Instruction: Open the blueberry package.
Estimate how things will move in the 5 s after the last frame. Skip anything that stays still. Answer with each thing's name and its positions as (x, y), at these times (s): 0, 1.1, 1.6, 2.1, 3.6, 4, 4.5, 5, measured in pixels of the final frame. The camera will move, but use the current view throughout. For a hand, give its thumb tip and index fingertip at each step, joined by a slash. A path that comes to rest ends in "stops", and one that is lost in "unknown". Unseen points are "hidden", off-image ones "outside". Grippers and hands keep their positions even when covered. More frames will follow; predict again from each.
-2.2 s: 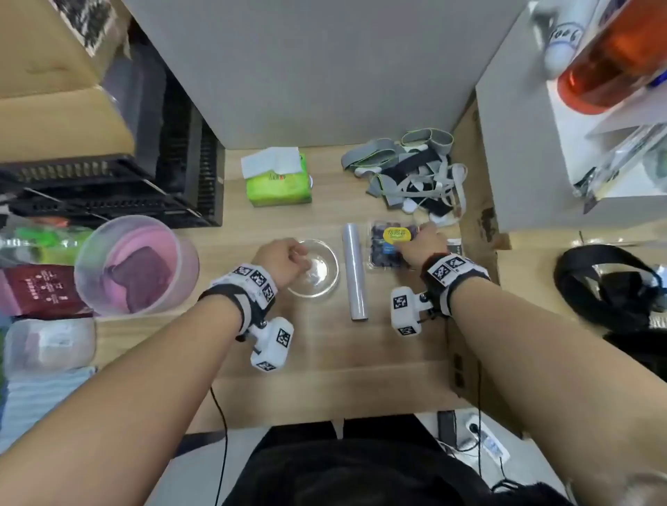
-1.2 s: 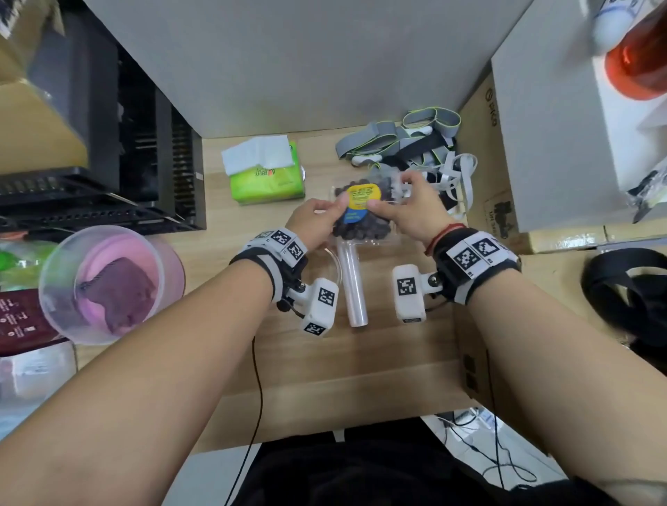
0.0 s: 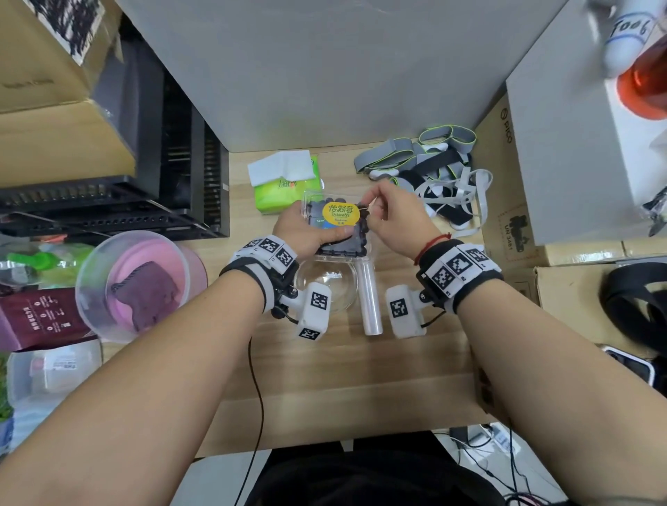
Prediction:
clear plastic blueberry box: (337, 225) (345, 241) (344, 246) (348, 255) (314, 232) (319, 213) (319, 211) (322, 204)
blueberries: (340, 236) (344, 251) (342, 256) (345, 267) (315, 239) (318, 219) (315, 214) (320, 209)
left hand: (357, 227)/(333, 210) (352, 249)/(343, 219) (356, 253)/(341, 228) (362, 275)/(338, 228) (313, 210)/(306, 224) (277, 178)/(312, 190) (277, 187)/(333, 195) (271, 188)/(334, 190)
right hand: (376, 214)/(366, 205) (375, 199)/(378, 205) (351, 201)/(354, 206) (349, 199)/(360, 213) (407, 240)/(415, 236) (321, 229)/(351, 200) (283, 237)/(330, 211) (298, 230)/(355, 189)

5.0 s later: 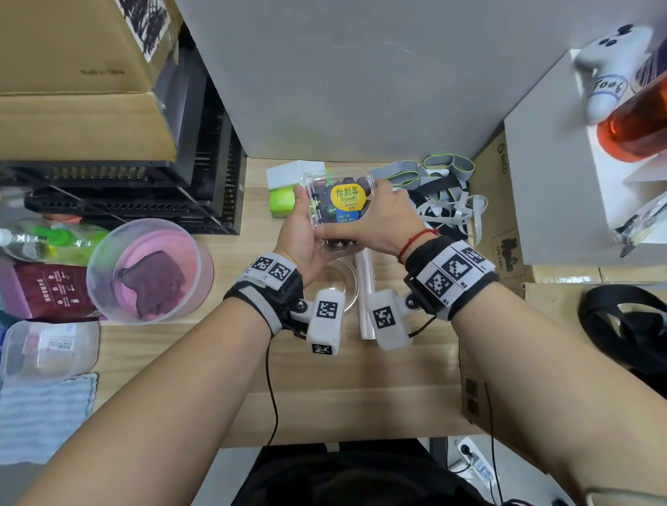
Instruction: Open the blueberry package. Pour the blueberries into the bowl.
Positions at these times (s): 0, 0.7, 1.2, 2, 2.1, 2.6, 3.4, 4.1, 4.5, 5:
clear plastic blueberry box: (340, 207) (325, 220) (327, 227) (328, 222) (329, 223) (343, 236) (361, 236) (369, 246) (361, 230) (349, 233)
small glass bowl: (331, 284) (331, 284) (331, 284) (331, 284) (331, 284) (331, 284) (327, 284) (327, 265) (339, 250) (339, 250)
blueberries: (338, 211) (327, 229) (329, 235) (329, 232) (329, 231) (342, 238) (360, 241) (364, 252) (357, 238) (352, 239)
left hand: (296, 188)/(352, 195) (326, 213)/(329, 211) (320, 209)/(317, 207) (302, 199)/(320, 205) (285, 194)/(327, 202) (304, 204)/(331, 213) (309, 266)/(296, 258) (312, 276)/(311, 247) (323, 263)/(320, 232) (329, 255)/(319, 229)
right hand: (318, 226)/(369, 197) (331, 220)/(351, 218) (345, 222)/(363, 230) (357, 197)/(361, 232) (359, 193)/(364, 228) (370, 182)/(369, 183) (393, 216)/(367, 230) (390, 238)/(380, 231) (379, 219)/(371, 212) (379, 216)/(371, 210)

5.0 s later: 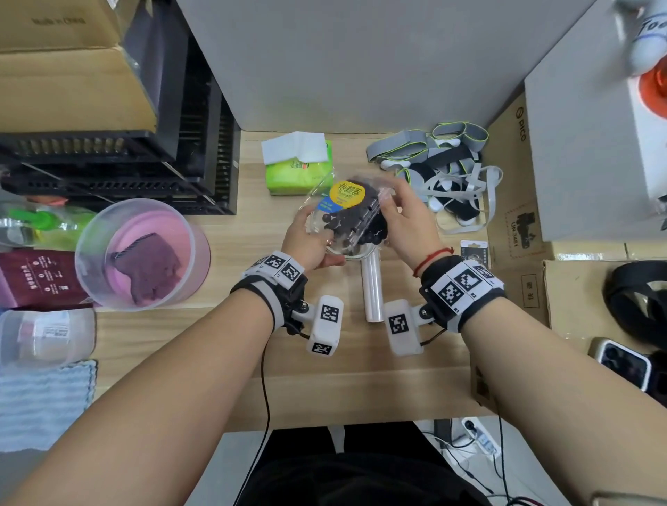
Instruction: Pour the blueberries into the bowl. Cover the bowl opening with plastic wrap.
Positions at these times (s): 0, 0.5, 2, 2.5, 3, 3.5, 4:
clear plastic blueberry box: (352, 210) (366, 194) (342, 144) (329, 155) (411, 220) (431, 231) (399, 229)
small glass bowl: (342, 228) (346, 230) (345, 220) (342, 219) (320, 248) (316, 256) (318, 257)
blueberries: (355, 217) (355, 221) (345, 219) (341, 221) (320, 248) (317, 258) (321, 257)
left hand: (332, 235)/(320, 207) (330, 243)/(324, 211) (328, 244)/(322, 206) (326, 243)/(320, 204) (307, 270)/(299, 231) (304, 275)/(297, 242) (303, 259)/(287, 244)
right hand: (385, 191)/(376, 184) (381, 179)/(377, 188) (372, 166)/(365, 164) (382, 161)/(367, 161) (441, 230)/(439, 212) (458, 241)/(455, 225) (434, 227)/(434, 210)

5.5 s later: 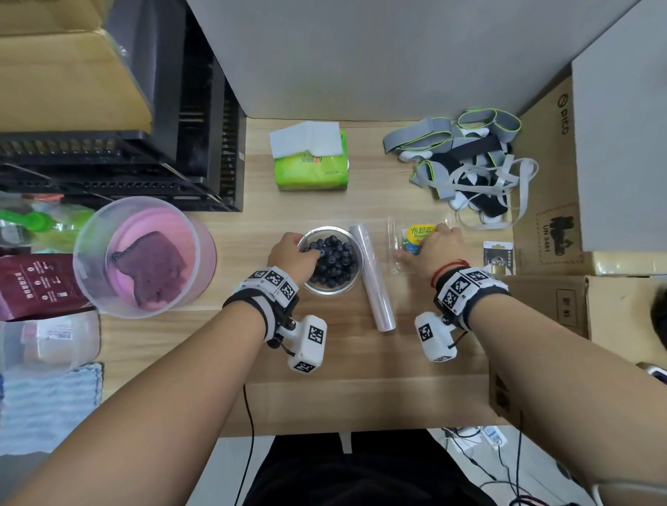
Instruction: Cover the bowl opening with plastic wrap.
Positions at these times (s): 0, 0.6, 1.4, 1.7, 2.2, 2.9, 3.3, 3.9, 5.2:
clear plastic blueberry box: (419, 241) (437, 257) (434, 299) (434, 299) (434, 299) (434, 299) (434, 299) (434, 299) hidden
small glass bowl: (329, 260) (329, 264) (326, 278) stops
roll of plastic wrap: (373, 276) (373, 276) (380, 261) (362, 220) (365, 214) (371, 207) (371, 204) (373, 201) (382, 197)
blueberries: (331, 261) (329, 269) (323, 288) stops
left hand: (315, 249)/(305, 240) (312, 257)/(302, 244) (309, 270)/(293, 240) (344, 204)/(345, 200) (345, 188)/(349, 181) (319, 169)/(327, 179) (345, 169)/(347, 169) (346, 167)/(348, 170) (305, 180)/(314, 185)
right hand: (391, 248)/(430, 255) (412, 266)/(460, 255) (370, 275)/(387, 258) (355, 237)/(353, 206) (340, 218)/(339, 208) (335, 208)/(350, 189) (331, 209)/(347, 185) (336, 209)/(350, 182) (362, 195)/(367, 178)

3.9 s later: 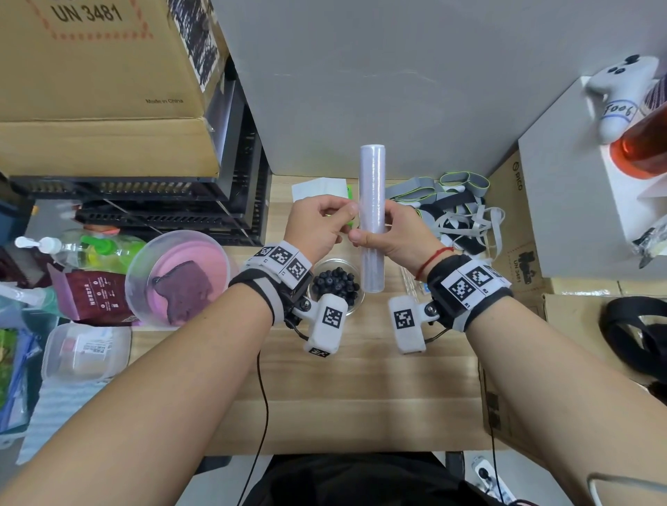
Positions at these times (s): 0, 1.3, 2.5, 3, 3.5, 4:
roll of plastic wrap: (372, 218) (380, 216) (381, 231) (394, 229) (382, 234) (383, 239)
left hand: (353, 205)/(354, 207) (323, 215)/(330, 217) (330, 220)/(338, 229) (328, 209)/(331, 224) (350, 215)/(360, 234) (327, 207)/(364, 234)
right hand: (346, 233)/(356, 215) (365, 225)/(368, 214) (368, 216)/(374, 220) (366, 220)/(373, 221) (352, 231)/(369, 224) (352, 232)/(364, 222)

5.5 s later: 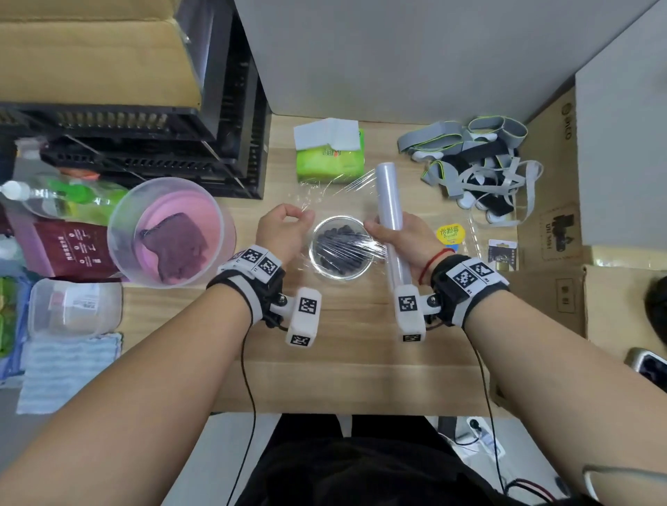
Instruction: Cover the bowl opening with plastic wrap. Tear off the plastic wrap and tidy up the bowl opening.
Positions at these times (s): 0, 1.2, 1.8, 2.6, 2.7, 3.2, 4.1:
small glass bowl: (340, 247) (340, 247) (341, 243) (325, 244) (322, 244) (321, 240) hidden
roll of plastic wrap: (393, 230) (395, 249) (395, 250) (392, 243) stops
blueberries: (340, 250) (340, 250) (342, 243) (334, 246) (331, 246) (330, 240) hidden
left hand: (312, 209)/(307, 217) (292, 234)/(304, 243) (339, 219)/(313, 194) (329, 285)/(337, 217) (326, 285)/(332, 216) (346, 275)/(325, 204) (354, 198)/(354, 206)
right hand: (363, 224)/(373, 225) (373, 234)/(384, 251) (375, 236)/(392, 247) (375, 236)/(391, 245) (375, 235)/(392, 246) (383, 237)/(412, 235) (358, 201)/(363, 207)

